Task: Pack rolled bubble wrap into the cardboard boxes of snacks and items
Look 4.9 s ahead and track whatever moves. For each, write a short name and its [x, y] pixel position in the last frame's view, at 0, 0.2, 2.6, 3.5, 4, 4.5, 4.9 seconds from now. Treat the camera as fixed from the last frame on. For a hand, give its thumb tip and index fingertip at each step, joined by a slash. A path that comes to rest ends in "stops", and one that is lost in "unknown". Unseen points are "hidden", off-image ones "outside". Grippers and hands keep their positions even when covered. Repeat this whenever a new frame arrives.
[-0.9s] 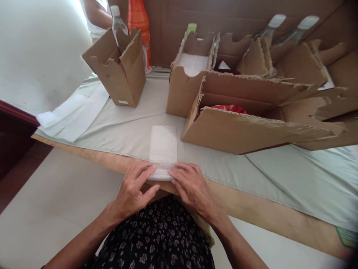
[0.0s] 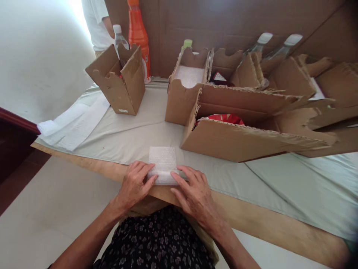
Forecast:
bubble wrap strip: [163, 166] [161, 165] [261, 130] [187, 157] [175, 159] [150, 112] hidden
cardboard box of red snack bags: [249, 127] [249, 127] [238, 131] [164, 144] [162, 141] [146, 98] [150, 91]
left hand: [154, 174]/[156, 168] [146, 176]/[144, 166] [196, 150]/[187, 125] [129, 136]/[134, 125] [136, 166]/[136, 149] unknown
right hand: [175, 185]/[170, 174] [172, 178]/[167, 171] [289, 159]/[291, 150] [184, 202]/[192, 178] unknown

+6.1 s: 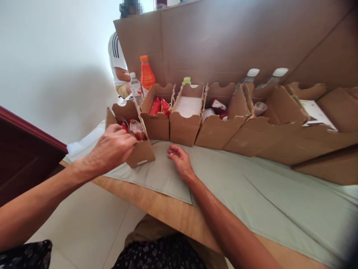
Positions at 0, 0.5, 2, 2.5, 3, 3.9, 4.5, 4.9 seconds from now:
cardboard box of red and white snack packets: [131, 136] [210, 153] [210, 153] [210, 153] [210, 153] [210, 153] [211, 151] [210, 147]
bubble wrap strip: hidden hidden [112, 133] [144, 174] [162, 204] [208, 214] [210, 206] [210, 206]
left hand: [138, 147]/[133, 150] [96, 124]/[98, 121] [111, 142]/[112, 142] [116, 185]/[119, 185] [152, 211]/[162, 213] [161, 203]/[165, 192] [178, 174]/[176, 157] [163, 171]/[161, 155]
right hand: [170, 154]/[168, 146] [191, 169]/[188, 161] [226, 184]/[232, 175] [223, 206]/[226, 194] [202, 218]/[189, 202] [258, 258]/[250, 227] [226, 180]/[229, 177] [259, 204]/[256, 190]

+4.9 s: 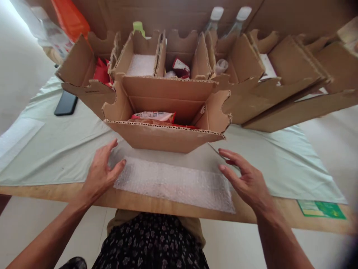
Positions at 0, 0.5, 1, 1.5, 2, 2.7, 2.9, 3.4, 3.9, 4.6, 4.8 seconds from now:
bubble wrap strip: [172, 184] [177, 194] [128, 192] [121, 187] [125, 192] [110, 177] [110, 177] [113, 181] [112, 179] [115, 182] [118, 190]
left hand: [125, 158]/[119, 140] [123, 175]/[123, 175] [104, 141]/[105, 128] [104, 200]/[114, 193] [125, 222]/[134, 217] [117, 199]/[102, 185] [117, 197]/[102, 182] [117, 215]/[119, 208] [112, 202]/[115, 195] [111, 197]/[110, 188] [113, 209]/[113, 198]
right hand: [218, 165]/[217, 152] [225, 188]/[225, 188] [161, 234]/[160, 204] [175, 227]/[168, 221] [173, 213]/[161, 204] [141, 189]/[135, 176] [142, 193]/[138, 181] [139, 201]/[131, 203] [138, 205]/[128, 203] [133, 201]/[126, 193] [132, 202]/[126, 196]

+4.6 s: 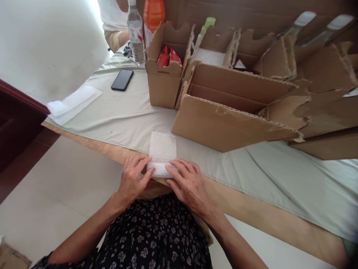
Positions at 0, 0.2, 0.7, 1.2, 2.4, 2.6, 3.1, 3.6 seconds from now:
bubble wrap strip: [162, 155] [165, 163] [165, 154] [166, 172] [283, 102] [250, 113] [248, 115] [246, 116]
left hand: [152, 167]/[152, 160] [154, 178]/[156, 168] [149, 164]/[147, 154] [168, 177]/[168, 159] [188, 169]/[200, 161] [186, 168]/[198, 161] [186, 167]/[196, 162] [179, 136]/[173, 111]
right hand: [171, 177]/[166, 169] [171, 177]/[166, 171] [173, 167]/[168, 159] [178, 182]/[178, 164] [284, 103]/[291, 96] [259, 112]/[263, 112] [246, 119]/[245, 124] [294, 146]/[295, 136]

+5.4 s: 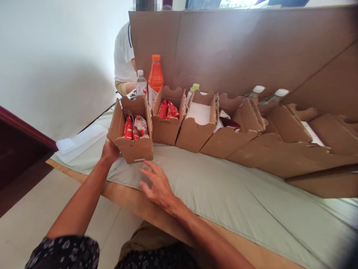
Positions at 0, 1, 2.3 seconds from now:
right hand: [141, 182]/[138, 168] [153, 171]/[148, 157] [217, 263]/[208, 241]

